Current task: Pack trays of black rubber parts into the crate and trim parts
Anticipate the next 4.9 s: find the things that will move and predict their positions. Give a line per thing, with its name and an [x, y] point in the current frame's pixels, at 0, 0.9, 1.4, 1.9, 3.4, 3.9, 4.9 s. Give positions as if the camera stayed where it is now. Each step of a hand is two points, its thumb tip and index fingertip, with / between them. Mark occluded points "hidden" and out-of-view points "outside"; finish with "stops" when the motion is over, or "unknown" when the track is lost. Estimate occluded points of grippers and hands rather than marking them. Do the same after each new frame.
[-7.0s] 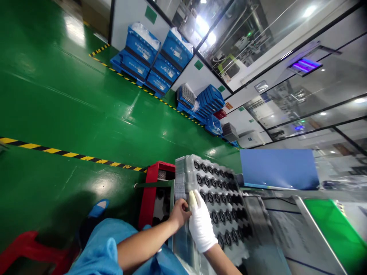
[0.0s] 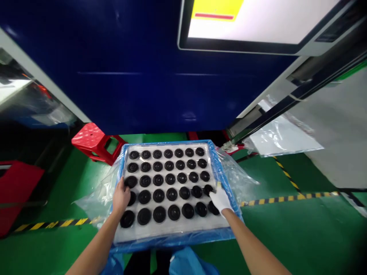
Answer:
clear tray of round black rubber parts: [171, 183] [171, 180] [174, 178] [171, 174] [172, 182] stops
left hand: [127, 185]/[123, 176] [135, 189]/[135, 181] [142, 153]/[143, 149] [143, 150]/[143, 147] [133, 214]/[131, 200] [128, 237]/[136, 213] unknown

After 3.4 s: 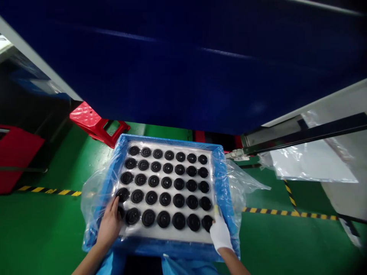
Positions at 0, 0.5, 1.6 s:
left hand: [118, 211]/[120, 196] [110, 235]/[122, 211] unknown
right hand: [217, 220]/[215, 206] [218, 238]/[203, 215] [209, 230]/[199, 208]

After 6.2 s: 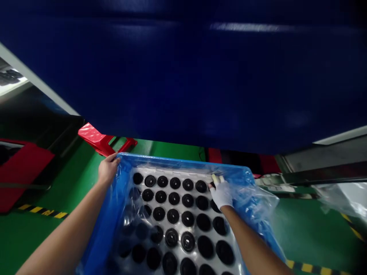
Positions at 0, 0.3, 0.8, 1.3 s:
clear plastic liner bag: [171, 228] [175, 215] stops
right hand: [211, 184]/[212, 177] [210, 182]/[211, 177] [214, 215]/[209, 197] outside/[229, 263]

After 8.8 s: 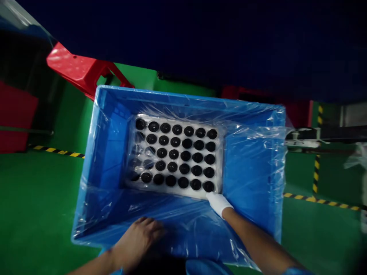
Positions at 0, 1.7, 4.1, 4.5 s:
clear tray of round black rubber parts: [174, 155] [90, 239] [174, 154] [175, 155]
clear plastic liner bag: [181, 172] [140, 183] [183, 165] [183, 165]
left hand: [162, 243]/[169, 227] [84, 224]/[87, 218] unknown

